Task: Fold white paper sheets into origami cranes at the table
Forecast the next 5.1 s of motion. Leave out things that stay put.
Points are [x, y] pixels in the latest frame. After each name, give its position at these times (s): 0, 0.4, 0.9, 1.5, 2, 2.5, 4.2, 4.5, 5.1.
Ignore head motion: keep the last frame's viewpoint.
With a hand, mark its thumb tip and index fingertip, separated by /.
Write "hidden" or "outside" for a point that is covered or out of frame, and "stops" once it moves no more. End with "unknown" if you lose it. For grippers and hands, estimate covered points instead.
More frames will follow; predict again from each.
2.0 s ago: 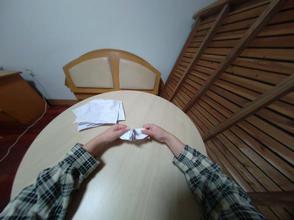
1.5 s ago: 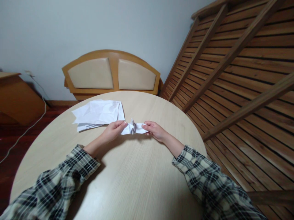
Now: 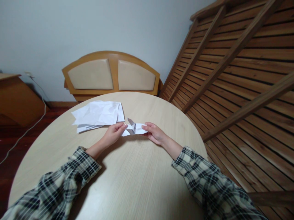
white origami crane: [133, 129] [134, 130] [135, 127] [147, 118] [162, 116] stops
creased white paper sheet: [100, 113] [100, 113] [100, 113] [100, 113] [100, 113] [101, 110] [129, 125] [130, 125] [132, 125]
left hand: [127, 126]/[126, 132] [129, 127]/[127, 133] [125, 123]/[123, 131] [117, 119]/[112, 127] [115, 124]/[113, 116] [108, 118]/[113, 113] unknown
right hand: [141, 127]/[144, 128] [142, 129]/[145, 129] [143, 124]/[146, 127] [157, 113]/[155, 118] [171, 115]/[171, 118] [168, 113]/[173, 105] [141, 132]/[134, 131] unknown

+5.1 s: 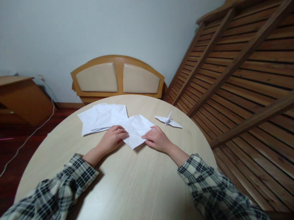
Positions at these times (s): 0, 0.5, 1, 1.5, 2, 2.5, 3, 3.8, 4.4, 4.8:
creased white paper sheet: [136, 130] [139, 131] [136, 136] [137, 139] [137, 135] [138, 132] [138, 135] [138, 137] [139, 139] [137, 142]
left hand: [125, 137]/[130, 136] [122, 138]/[129, 137] [118, 140]/[124, 140] [117, 140]/[126, 141] [119, 140]/[124, 139] [122, 137]/[117, 142] [123, 139]/[117, 141] [124, 147]/[134, 146] [126, 147]/[133, 142] [126, 149]/[133, 141]
right hand: [145, 141]/[141, 139] [155, 141]/[149, 126] [154, 143]/[148, 136] [154, 140]/[148, 139] [154, 138]/[150, 137] [152, 134]/[159, 140] [152, 135]/[160, 139] [156, 137]/[147, 135] [156, 141]/[150, 143] [154, 147]/[147, 150]

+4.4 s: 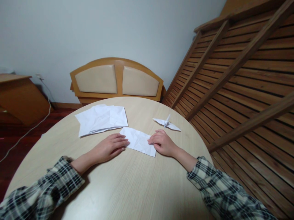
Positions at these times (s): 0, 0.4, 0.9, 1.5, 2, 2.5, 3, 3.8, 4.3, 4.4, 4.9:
creased white paper sheet: [138, 141] [136, 144] [136, 145] [137, 144] [138, 145] [138, 150] [140, 155] [140, 161] [141, 157] stops
left hand: [124, 150]/[131, 144] [124, 151]/[131, 143] [126, 153]/[133, 147] [130, 153]/[131, 145] [129, 171]/[133, 146] [126, 175]/[136, 149] [128, 176]/[139, 154] [130, 150]/[132, 140] [127, 171]/[137, 157] [127, 175]/[137, 158] [129, 159]/[137, 156]
right hand: [154, 144]/[148, 145] [152, 149]/[146, 153] [150, 156]/[142, 160] [147, 160]/[138, 164] [146, 154]/[137, 156] [141, 152]/[140, 141] [143, 149]/[142, 139] [142, 154]/[139, 144] [143, 150]/[141, 141] [143, 151]/[141, 140] [146, 148]/[140, 142]

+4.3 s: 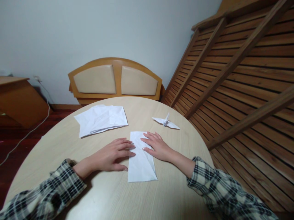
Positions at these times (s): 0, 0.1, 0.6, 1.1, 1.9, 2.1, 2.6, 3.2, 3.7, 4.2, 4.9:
creased white paper sheet: [141, 156] [141, 156] [142, 157] [142, 157] [139, 155] [137, 152] [137, 148] [133, 142] [134, 142] [134, 144] [135, 147]
left hand: [127, 170]/[136, 156] [127, 174]/[136, 157] [128, 158]/[136, 155] [129, 157]/[135, 154] [128, 154]/[136, 151] [127, 152]/[135, 149] [125, 149]/[133, 146] [128, 150]/[130, 145] [131, 158]/[134, 152] [127, 151]/[133, 149] [130, 158]/[137, 149]
right hand: [143, 149]/[140, 140] [143, 150]/[140, 140] [146, 147]/[139, 141] [145, 147]/[140, 142] [150, 149]/[141, 152] [151, 150]/[141, 151] [148, 155]/[138, 147] [148, 151]/[141, 151] [152, 144]/[145, 142] [150, 149]/[143, 149] [145, 143]/[149, 147]

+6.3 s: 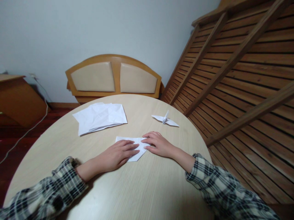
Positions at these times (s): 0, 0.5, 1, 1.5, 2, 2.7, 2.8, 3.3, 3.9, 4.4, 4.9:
creased white paper sheet: [135, 147] [131, 139] [130, 138] [130, 138] [130, 138] [130, 138] [130, 138] [129, 137] [128, 137] [127, 136] [130, 130]
left hand: [130, 156]/[141, 152] [128, 151]/[134, 145] [128, 152]/[136, 150] [128, 152]/[136, 150] [128, 152]/[136, 150] [128, 151]/[136, 151] [127, 151]/[136, 151] [130, 156]/[132, 152] [129, 150]/[132, 145] [126, 146]/[130, 143] [122, 136]/[123, 137]
right hand: [144, 148]/[141, 143] [145, 150]/[138, 146] [142, 155]/[136, 147] [142, 152]/[136, 146] [144, 145]/[141, 140] [148, 141]/[145, 133] [146, 144]/[141, 138] [144, 149]/[140, 144] [144, 150]/[139, 148] [145, 144]/[139, 137] [147, 142]/[145, 126]

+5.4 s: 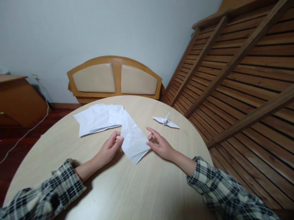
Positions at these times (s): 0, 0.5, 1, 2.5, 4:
creased white paper sheet: [134, 140] [137, 147] [138, 149] [135, 143] [138, 148]
left hand: [123, 138]/[123, 139] [128, 144]/[123, 149] [127, 148]/[131, 144] [127, 149]/[131, 140] [131, 157]/[141, 153]
right hand: [147, 143]/[145, 128] [148, 142]/[144, 135] [148, 142]/[143, 142] [150, 147]/[147, 146] [147, 143]/[151, 144]

